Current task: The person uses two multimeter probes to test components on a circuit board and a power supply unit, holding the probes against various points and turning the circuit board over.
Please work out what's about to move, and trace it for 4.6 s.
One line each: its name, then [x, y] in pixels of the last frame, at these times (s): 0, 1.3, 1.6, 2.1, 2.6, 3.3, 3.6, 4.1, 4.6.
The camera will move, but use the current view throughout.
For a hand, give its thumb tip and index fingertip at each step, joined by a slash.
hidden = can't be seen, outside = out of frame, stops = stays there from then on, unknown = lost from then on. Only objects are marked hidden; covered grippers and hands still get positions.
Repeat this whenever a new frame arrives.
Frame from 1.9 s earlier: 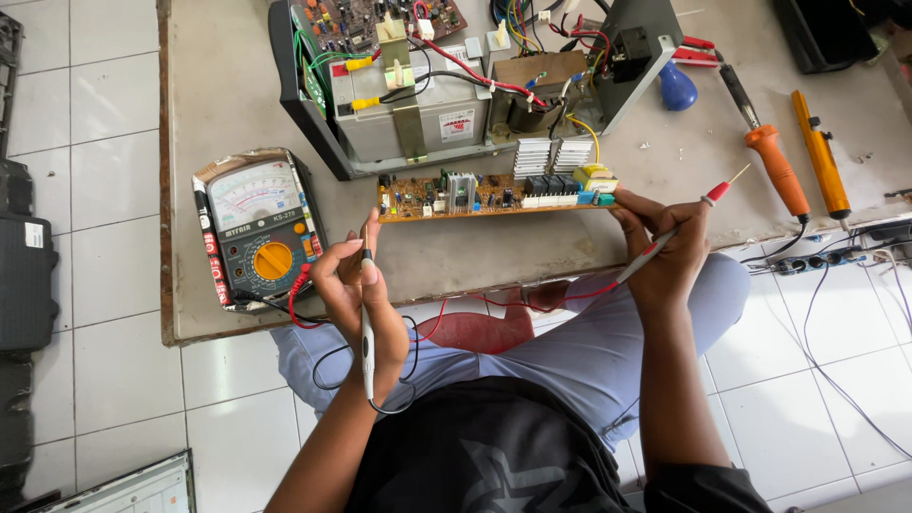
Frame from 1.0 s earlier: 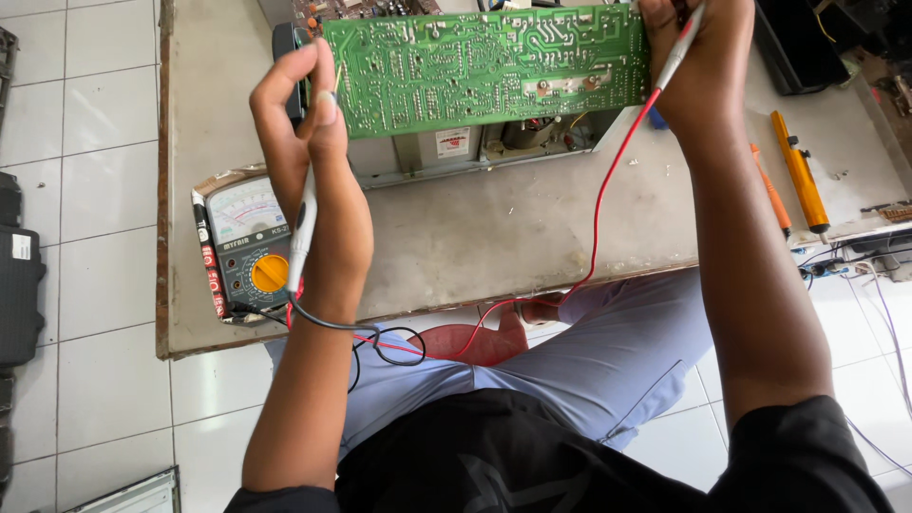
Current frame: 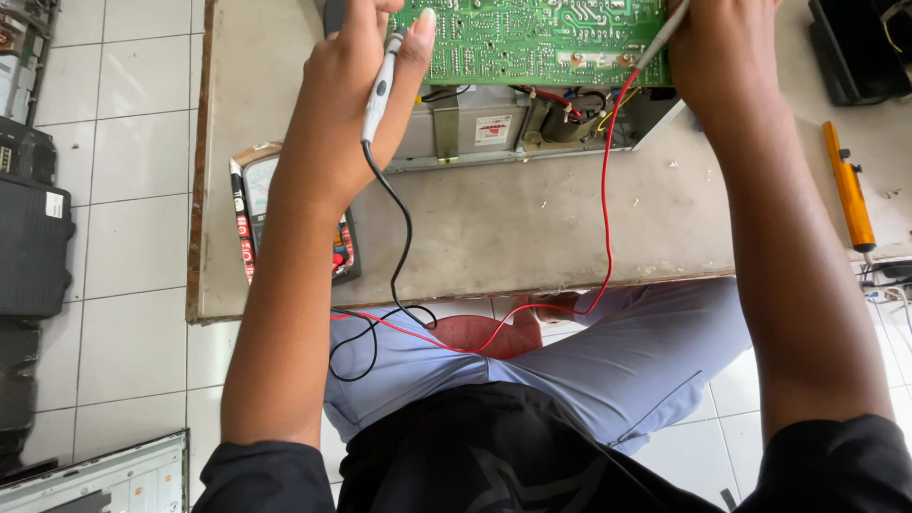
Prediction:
long green and tan circuit board: [530, 31] [531, 61] stops
black-tipped multimeter probe: [380, 88] [375, 222] [415, 237] [409, 221] [403, 203] [404, 213] [399, 215] stops
red-tipped multimeter probe: hidden [809, 113] [702, 183] [706, 214] [692, 250] [666, 190] [611, 182] [667, 171] [648, 161]
left hand: [423, 23]/[396, 35] [374, 147]/[357, 117] [427, 179]/[412, 171] [423, 187]/[406, 160] [413, 176]/[397, 154] [413, 184]/[406, 164] [406, 183]/[400, 165] [415, 185]/[403, 162] [414, 187]/[404, 166]

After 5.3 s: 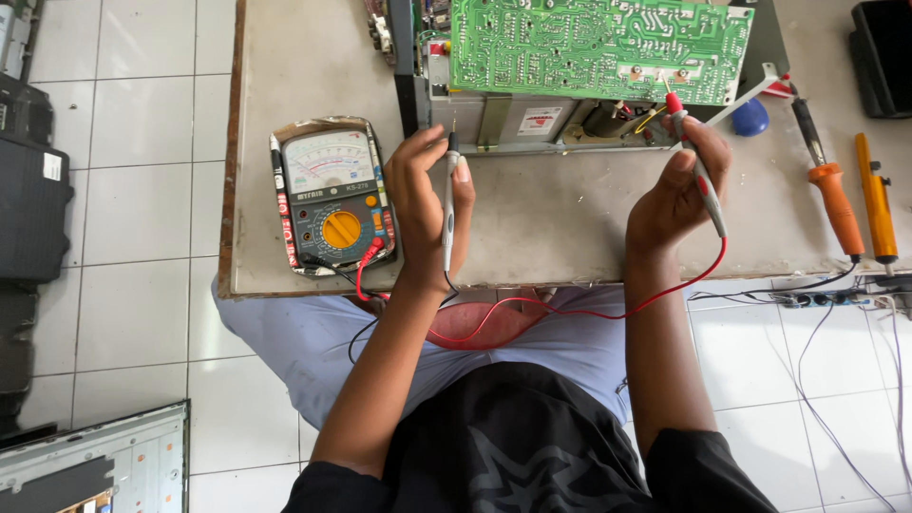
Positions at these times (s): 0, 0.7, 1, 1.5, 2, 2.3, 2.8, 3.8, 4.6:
black-tipped multimeter probe: [450, 204] [446, 181] [462, 175] [460, 174] [457, 191] [508, 237] [510, 241] stops
red-tipped multimeter probe: [697, 165] [696, 167] [694, 165] [695, 166] [711, 190] [714, 210] [699, 211] [689, 178] [691, 185]
left hand: [462, 169]/[448, 147] [453, 144]/[438, 122] [457, 139]/[445, 124] [456, 139]/[445, 128] [467, 151]/[453, 132] [520, 200]/[512, 183] [536, 209]/[523, 191] [534, 213]/[525, 200] [536, 215]/[524, 201]
right hand: [688, 157]/[685, 123] [689, 159]/[689, 130] [688, 157]/[687, 127] [688, 158]/[688, 130] [701, 176]/[695, 142] [723, 207]/[705, 171] [696, 192]/[665, 186] [687, 158]/[659, 154] [690, 165]/[662, 156]

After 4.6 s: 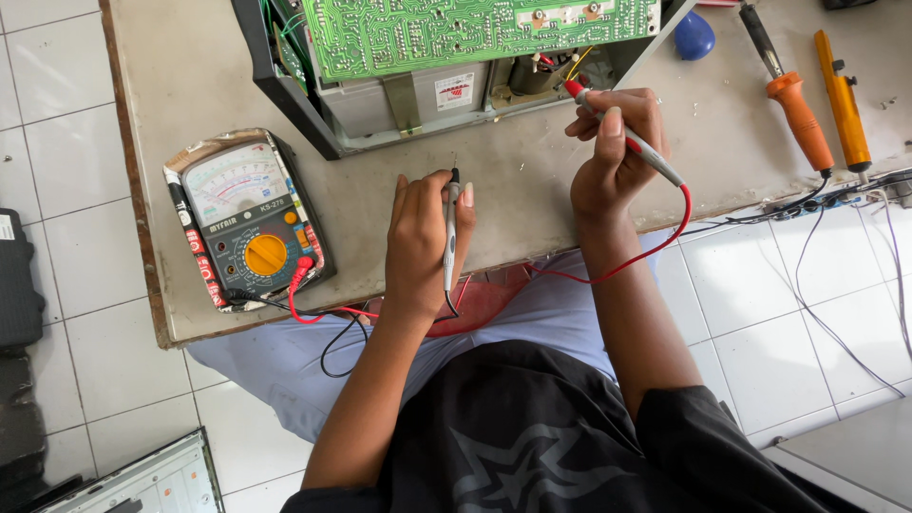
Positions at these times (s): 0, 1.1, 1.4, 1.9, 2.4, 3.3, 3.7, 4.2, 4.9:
black-tipped multimeter probe: [452, 232] [452, 234] [454, 234] [454, 233] [363, 190] [388, 201] stops
red-tipped multimeter probe: [624, 134] [614, 113] [622, 151] [614, 119] [614, 118] [638, 148] [650, 106] [656, 132] [656, 140]
left hand: [467, 197]/[454, 183] [469, 199]/[456, 183] [469, 200]/[456, 184] [471, 199]/[456, 185] [363, 155]/[346, 129] [396, 169]/[383, 140] [399, 167]/[384, 138] [400, 167]/[385, 137] [394, 168]/[379, 141]
right hand: [618, 112]/[589, 107] [606, 97]/[585, 82] [621, 136]/[595, 110] [611, 115]/[593, 83] [612, 113]/[599, 79] [633, 129]/[599, 124] [652, 91]/[621, 79] [656, 112]/[622, 106] [658, 122]/[621, 110]

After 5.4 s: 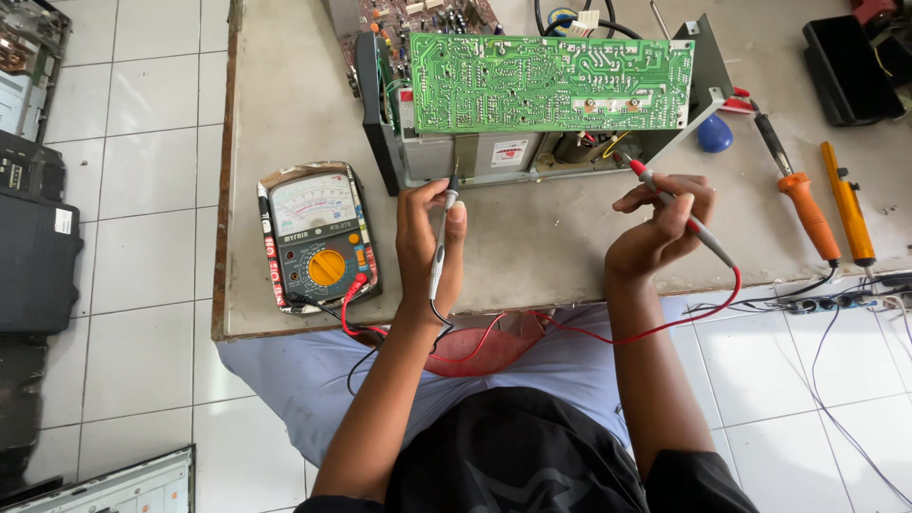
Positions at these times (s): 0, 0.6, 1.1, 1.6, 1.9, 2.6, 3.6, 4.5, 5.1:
long green and tan circuit board: [550, 84] [549, 78] [557, 128] [546, 218] [542, 225] [542, 208] stops
black-tipped multimeter probe: [443, 238] [431, 169] [427, 249] [435, 309] [430, 309] [435, 303] [429, 297] stops
red-tipped multimeter probe: [683, 214] [710, 92] [753, 168] [705, 258] [692, 252] [852, 216] [681, 248] [671, 246] [670, 246]
left hand: [455, 207]/[443, 182] [428, 111]/[375, 47] [434, 183]/[400, 131] [441, 263]/[422, 221] [440, 266]/[423, 226] [446, 265]/[427, 220] [432, 261]/[423, 233] [438, 266]/[425, 233] [440, 266]/[428, 235]
right hand: [687, 200]/[656, 184] [704, 87]/[691, 82] [737, 133]/[720, 139] [704, 243]/[688, 249] [707, 230]/[693, 237] [792, 213]/[837, 213] [656, 227]/[666, 248] [644, 228]/[653, 246] [649, 225]/[655, 245]

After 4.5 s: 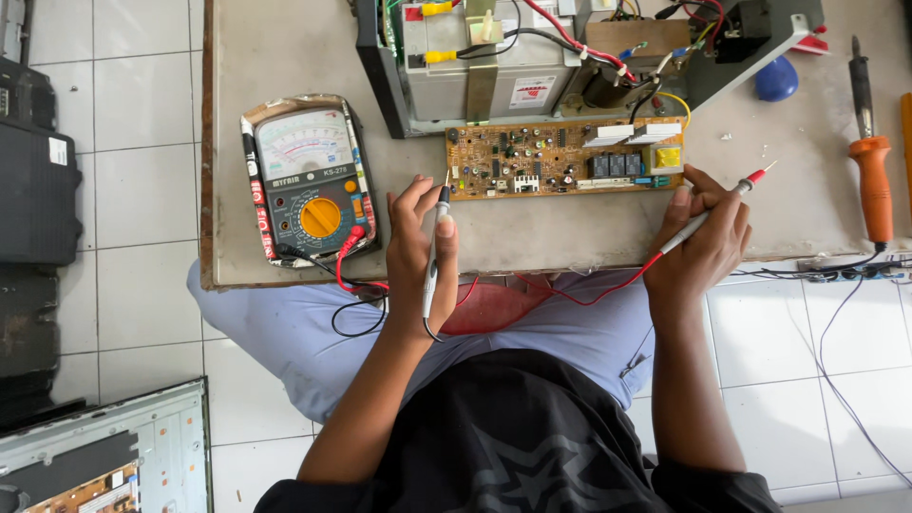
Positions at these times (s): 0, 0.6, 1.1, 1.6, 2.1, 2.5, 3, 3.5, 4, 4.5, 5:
long green and tan circuit board: [564, 160] [564, 160] [564, 160] [564, 160] [574, 167] [593, 144] [589, 156] [586, 158] [594, 121] [598, 50] [600, 60]
black-tipped multimeter probe: [435, 254] [435, 253] [436, 255] [437, 253] [409, 274] [439, 262] [415, 262] [393, 265] [406, 230] [396, 162] [372, 190]
red-tipped multimeter probe: [711, 212] [709, 212] [709, 212] [709, 212] [762, 219] [758, 216] [762, 219] [778, 235] [820, 171] [872, 62] [846, 113]
left hand: [443, 224]/[430, 185] [445, 225]/[434, 187] [447, 225]/[436, 188] [447, 223]/[439, 185] [406, 238]/[416, 211] [432, 240]/[428, 181] [424, 230]/[427, 190] [390, 232]/[382, 190] [400, 193]/[405, 145] [388, 107]/[392, 54] [356, 134]/[354, 72]
right hand: [682, 190]/[688, 211] [687, 187]/[691, 209] [684, 186]/[688, 202] [687, 187]/[692, 190] [735, 192]/[743, 217] [730, 194]/[749, 215] [736, 190]/[754, 217] [757, 207]/[759, 226] [783, 151]/[812, 170] [839, 37]/[863, 56] [812, 81]/[842, 96]

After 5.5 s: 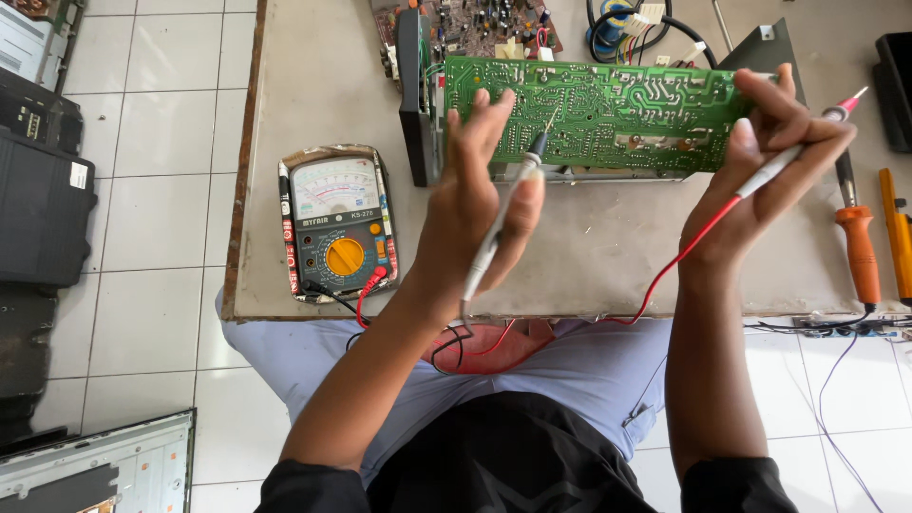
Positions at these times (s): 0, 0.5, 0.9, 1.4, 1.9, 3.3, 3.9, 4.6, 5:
long green and tan circuit board: [596, 115] [589, 120] [597, 109] [602, 97] [598, 104] [605, 106] [604, 87] [636, 66] [612, 67]
black-tipped multimeter probe: [503, 217] [519, 225] [512, 225] [530, 221] [522, 226] [507, 234] [528, 131] [564, 100] [536, 90]
red-tipped multimeter probe: [794, 150] [747, 169] [764, 153] [760, 138] [732, 174] [725, 190] [774, 133] [824, 48] [794, 44]
left hand: [515, 184]/[489, 114] [559, 192]/[531, 118] [546, 190]/[528, 125] [565, 182]/[538, 117] [547, 184]/[536, 127] [539, 186]/[544, 109] [573, 78]/outside [604, 4]/outside [575, 8]/outside
right hand: [750, 138]/[787, 153] [709, 151]/[724, 173] [662, 162]/[729, 164] [676, 133]/[708, 125] [680, 154]/[702, 187] [689, 157]/[697, 199] [729, 113]/[750, 157] [709, 155]/[787, 39] [697, 157]/[789, 56]

